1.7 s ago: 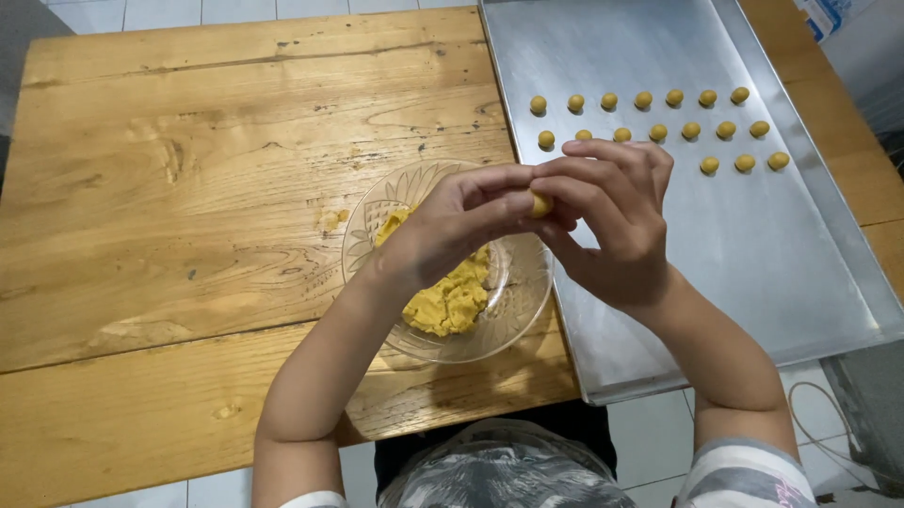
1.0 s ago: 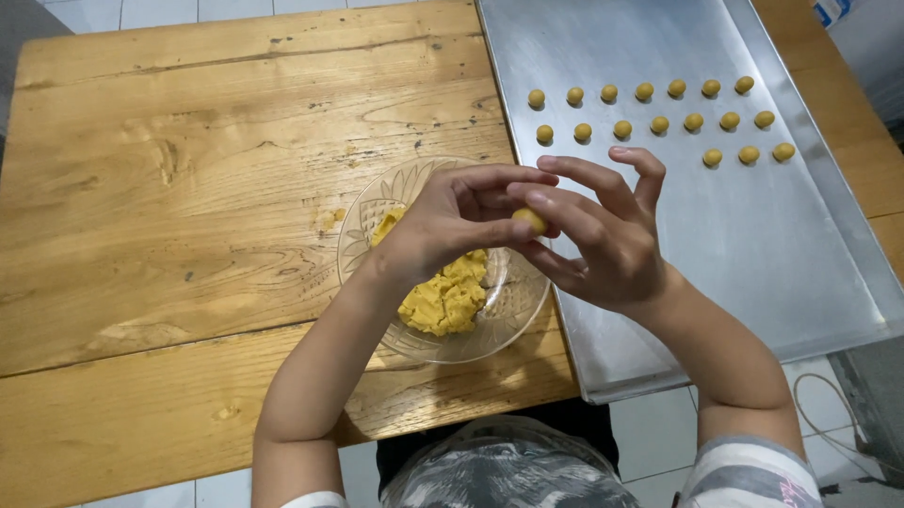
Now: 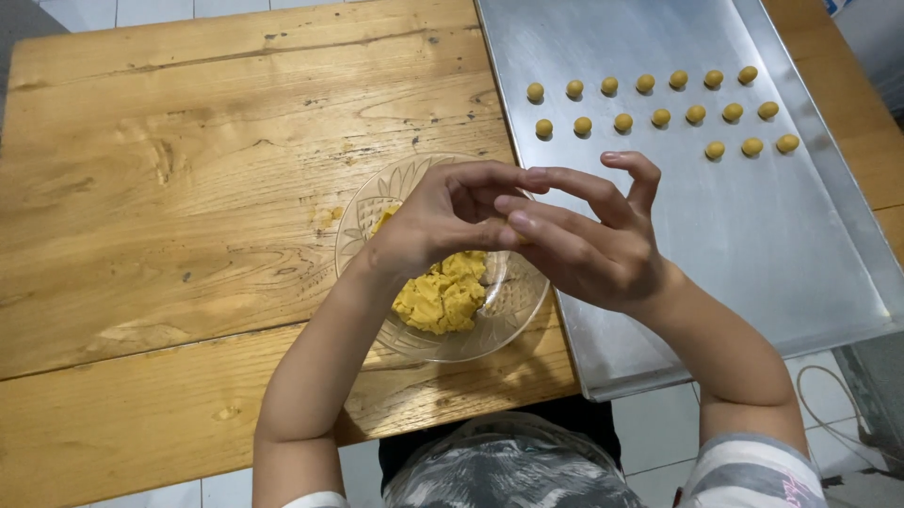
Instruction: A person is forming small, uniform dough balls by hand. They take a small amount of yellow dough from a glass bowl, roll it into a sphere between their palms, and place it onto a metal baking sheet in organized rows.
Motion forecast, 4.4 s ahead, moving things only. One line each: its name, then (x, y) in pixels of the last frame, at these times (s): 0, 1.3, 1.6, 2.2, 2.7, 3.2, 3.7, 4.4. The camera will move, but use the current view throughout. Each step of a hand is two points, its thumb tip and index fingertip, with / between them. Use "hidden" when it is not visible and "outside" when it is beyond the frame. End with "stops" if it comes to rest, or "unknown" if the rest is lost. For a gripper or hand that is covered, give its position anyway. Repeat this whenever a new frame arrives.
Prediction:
left hand: (517, 240)/(541, 185) (511, 237)/(539, 190) (517, 246)/(537, 190) (514, 244)/(535, 191) (511, 241)/(537, 197) (504, 237)/(532, 202) (506, 238)/(537, 190) (505, 239)/(540, 187)
right hand: (500, 229)/(516, 220) (497, 232)/(505, 233) (500, 233)/(508, 229) (501, 233)/(507, 229) (499, 232)/(504, 234) (499, 232)/(504, 231) stops

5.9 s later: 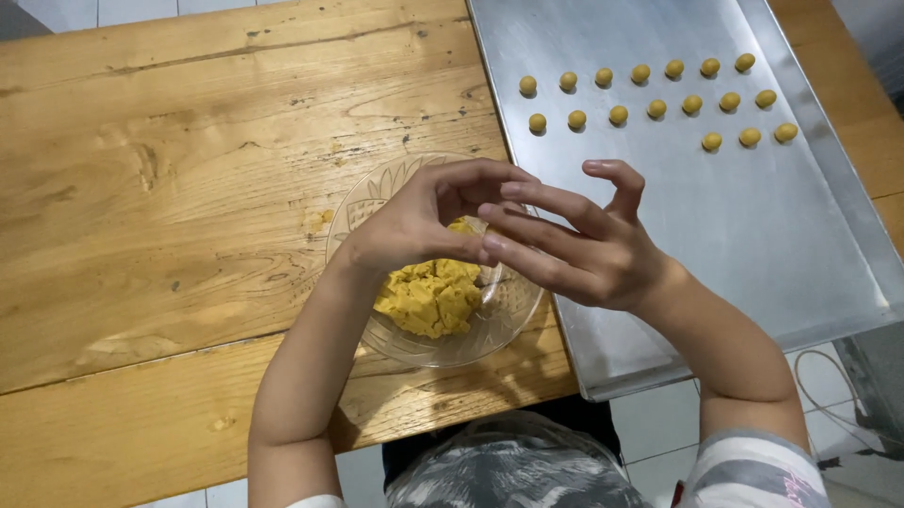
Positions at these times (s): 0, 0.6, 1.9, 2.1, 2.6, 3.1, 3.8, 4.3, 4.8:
small yellow dough ball: hidden (500, 233) (684, 145) (676, 149) stops
translucent plastic spoon: hidden hidden hidden hidden (423, 226) (412, 220) (376, 192) (378, 196) (383, 201)
left hand: (500, 258)/(529, 185) (504, 257)/(521, 141) (530, 245)/(542, 164) (530, 244)/(544, 166) (456, 229)/(448, 188) (397, 262)/(389, 241) (371, 239)/(368, 226) stops
right hand: (485, 244)/(487, 242) (507, 259)/(487, 219) (676, 151)/(683, 143) (669, 155)/(675, 149) (686, 114)/(694, 82) (472, 258)/(449, 243) (444, 226)/(433, 213) (428, 279)/(401, 270) (413, 266)/(407, 264)

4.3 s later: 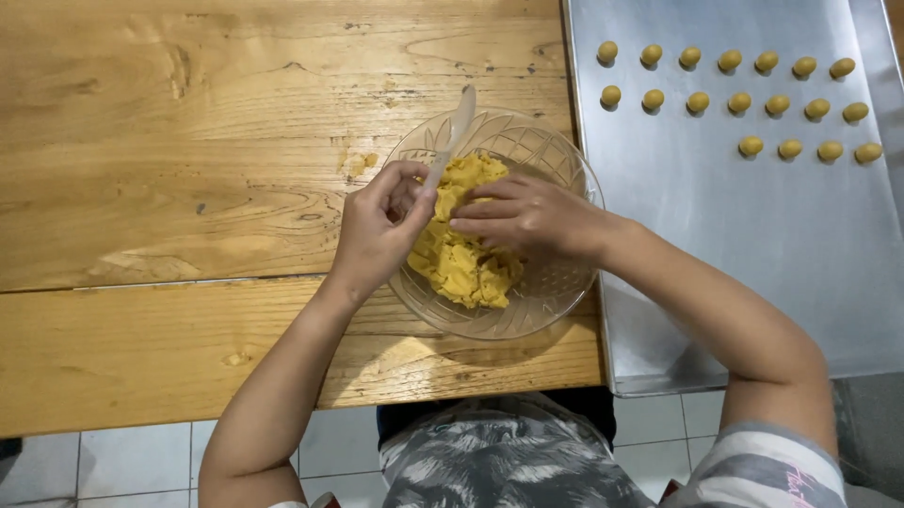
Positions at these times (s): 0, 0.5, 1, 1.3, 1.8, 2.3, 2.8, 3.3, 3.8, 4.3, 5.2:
translucent plastic spoon: (448, 145) (453, 152) (452, 149) (449, 147) (452, 148) (456, 151) (458, 151) (458, 153) (460, 152) (464, 150) (479, 173)
small piece of yellow dough: hidden hidden hidden (487, 190) (508, 204) (511, 202) (527, 188) (539, 191) (543, 180) (559, 183) (584, 211)
left hand: (431, 193)/(436, 178) (435, 197)/(438, 181) (431, 194)/(436, 177) (429, 190)/(434, 175) (431, 194)/(436, 178) (434, 192)/(439, 179) (435, 197)/(440, 181) (435, 195)/(440, 180) (433, 195)/(440, 180) (435, 202)/(444, 187) (447, 213)/(462, 201)
right hand: (479, 244)/(453, 230) (465, 228)/(457, 225) (472, 214)/(453, 207) (506, 187)/(474, 176) (507, 208)/(495, 194) (502, 213)/(489, 199) (526, 198)/(508, 174) (534, 207)/(525, 189) (536, 193)/(523, 176) (558, 209)/(536, 168) (561, 222)/(557, 219)

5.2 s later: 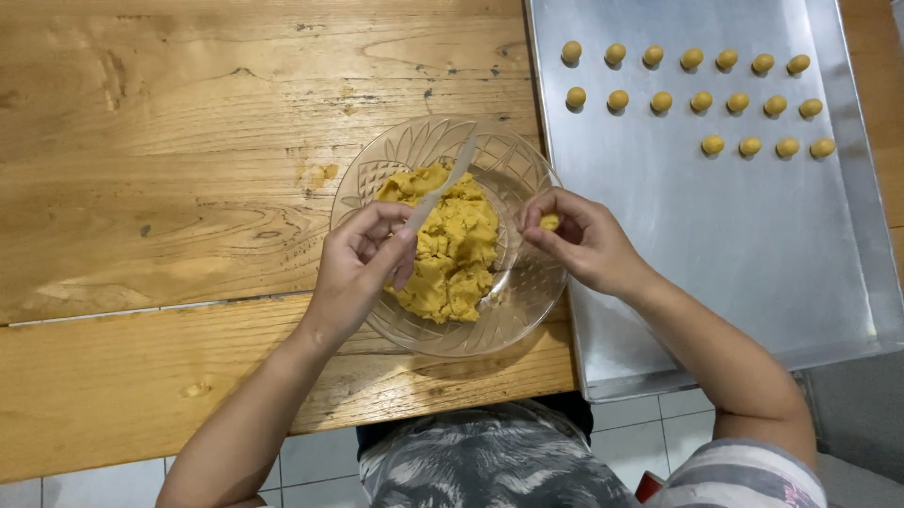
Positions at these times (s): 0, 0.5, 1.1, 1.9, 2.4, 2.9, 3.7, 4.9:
translucent plastic spoon: (439, 189) (441, 188) (441, 195) (425, 199) (429, 192) (435, 189) (438, 198) (422, 181)
small piece of yellow dough: (549, 223) (540, 216) (543, 225) (531, 222) (542, 221) (536, 211) hidden (515, 211)
left hand: (407, 232)/(423, 218) (407, 232)/(423, 219) (411, 234)/(426, 222) (405, 239)/(405, 221) (410, 234)/(420, 214) (413, 236)/(428, 215) (417, 242)/(432, 223) (407, 229)/(416, 201)
right hand: (526, 235)/(523, 231) (530, 239)/(504, 201) (537, 229)/(519, 220) (539, 223)/(515, 206) (537, 228)/(520, 215) (540, 215)/(521, 200) (466, 234)/(463, 219) (519, 214)/(496, 199)

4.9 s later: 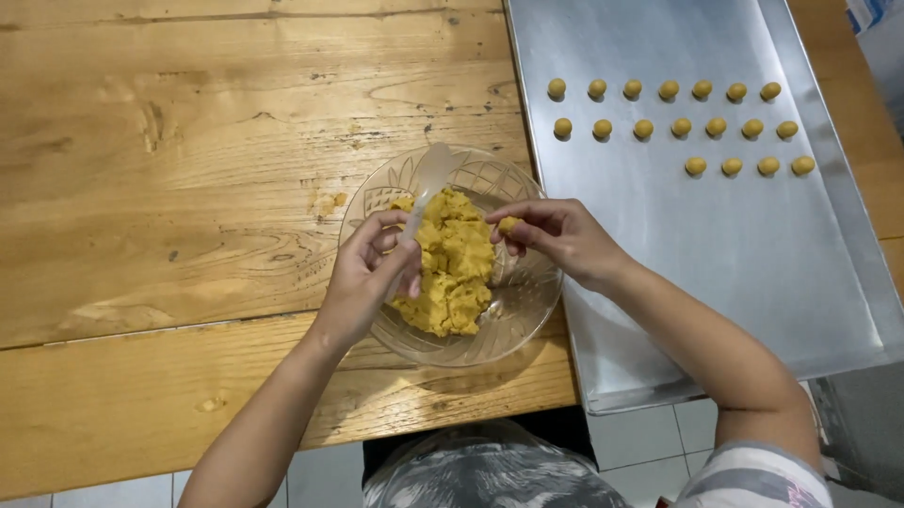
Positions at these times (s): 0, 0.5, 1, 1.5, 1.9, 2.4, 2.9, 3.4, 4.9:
translucent plastic spoon: (422, 200) (459, 210) (448, 218) (465, 243) (470, 259) (471, 265) (473, 272) (472, 270) (468, 255)
small piece of yellow dough: (508, 226) (514, 224) (537, 207) (522, 221) (500, 237) (514, 237) (515, 243) (513, 242) (505, 226)
left hand: (409, 243)/(417, 219) (441, 249)/(447, 223) (430, 260)/(439, 235) (442, 279)/(455, 252) (449, 289)/(462, 267) (454, 295)/(466, 269) (457, 302)/(468, 275) (457, 299)/(469, 272) (447, 286)/(457, 261)
right hand: (512, 229)/(490, 216) (515, 222)/(487, 205) (520, 222)/(513, 188) (522, 225)/(514, 206) (510, 233)/(502, 224) (507, 252)/(493, 213) (499, 252)/(493, 244) (507, 243)/(492, 237) (537, 193)/(511, 195)

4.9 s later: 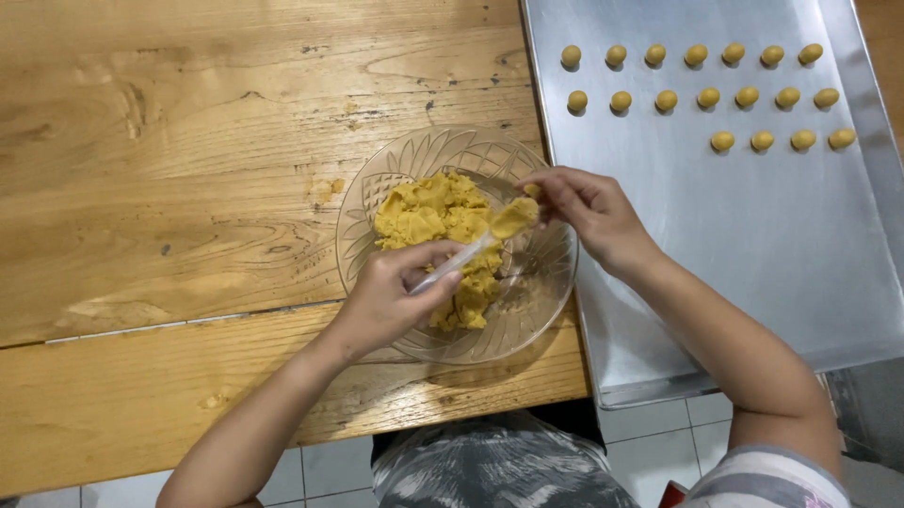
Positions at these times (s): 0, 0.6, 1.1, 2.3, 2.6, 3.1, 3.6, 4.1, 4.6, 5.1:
translucent plastic spoon: (473, 250) (473, 246) (474, 253) (485, 244) (429, 194) (437, 209) (429, 216) stops
small piece of yellow dough: (513, 217) (510, 214) (513, 227) (519, 213) (548, 191) (512, 296) (499, 287) (517, 255) hidden hidden
left hand: (451, 284)/(461, 256) (453, 282)/(463, 254) (448, 288)/(460, 260) (455, 285)/(471, 255) (407, 238)/(412, 210) (426, 244)/(428, 208) (421, 247)/(429, 213) (457, 258)/(450, 153) (510, 129)/(595, 89) (500, 116)/(530, 72)
right hand: (548, 181)/(519, 182) (549, 211)/(514, 164) (525, 234)/(513, 207) (517, 222)/(513, 196) (551, 205)/(552, 176) (519, 305)/(509, 288) (503, 306)/(502, 281) (523, 269)/(525, 241) (507, 224)/(493, 232) (453, 334)/(446, 171)

